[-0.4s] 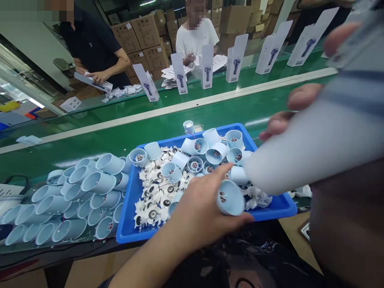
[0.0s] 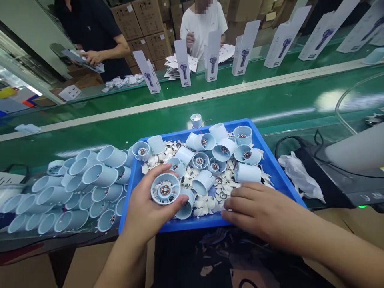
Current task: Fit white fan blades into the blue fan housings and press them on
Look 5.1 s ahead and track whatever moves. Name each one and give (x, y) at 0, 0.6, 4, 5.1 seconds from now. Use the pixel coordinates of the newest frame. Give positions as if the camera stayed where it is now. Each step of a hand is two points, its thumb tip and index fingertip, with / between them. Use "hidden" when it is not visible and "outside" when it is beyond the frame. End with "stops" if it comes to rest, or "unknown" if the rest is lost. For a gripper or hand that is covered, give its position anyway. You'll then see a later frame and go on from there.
light blue fan housing: (165, 190) (166, 199) (243, 114) (243, 114)
light blue fan housing: (141, 150) (141, 150) (275, 245) (156, 202)
large white tapered tool: (359, 149) hidden outside outside
left hand: (185, 193)/(171, 167) (178, 206)/(166, 182) (298, 257)/(278, 224) (175, 200)/(158, 179)
right hand: (230, 216)/(224, 214) (239, 210)/(225, 219) unknown

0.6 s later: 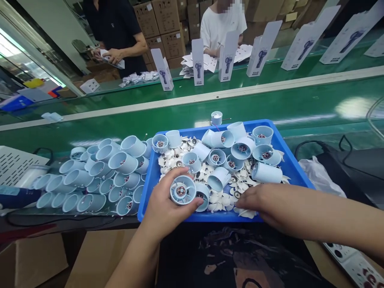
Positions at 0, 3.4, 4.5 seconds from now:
light blue fan housing: (182, 190) (269, 112) (269, 112)
light blue fan housing: (160, 143) (310, 237) (183, 188)
left hand: (200, 196)/(188, 172) (330, 253)/(309, 220) (197, 189)/(184, 168)

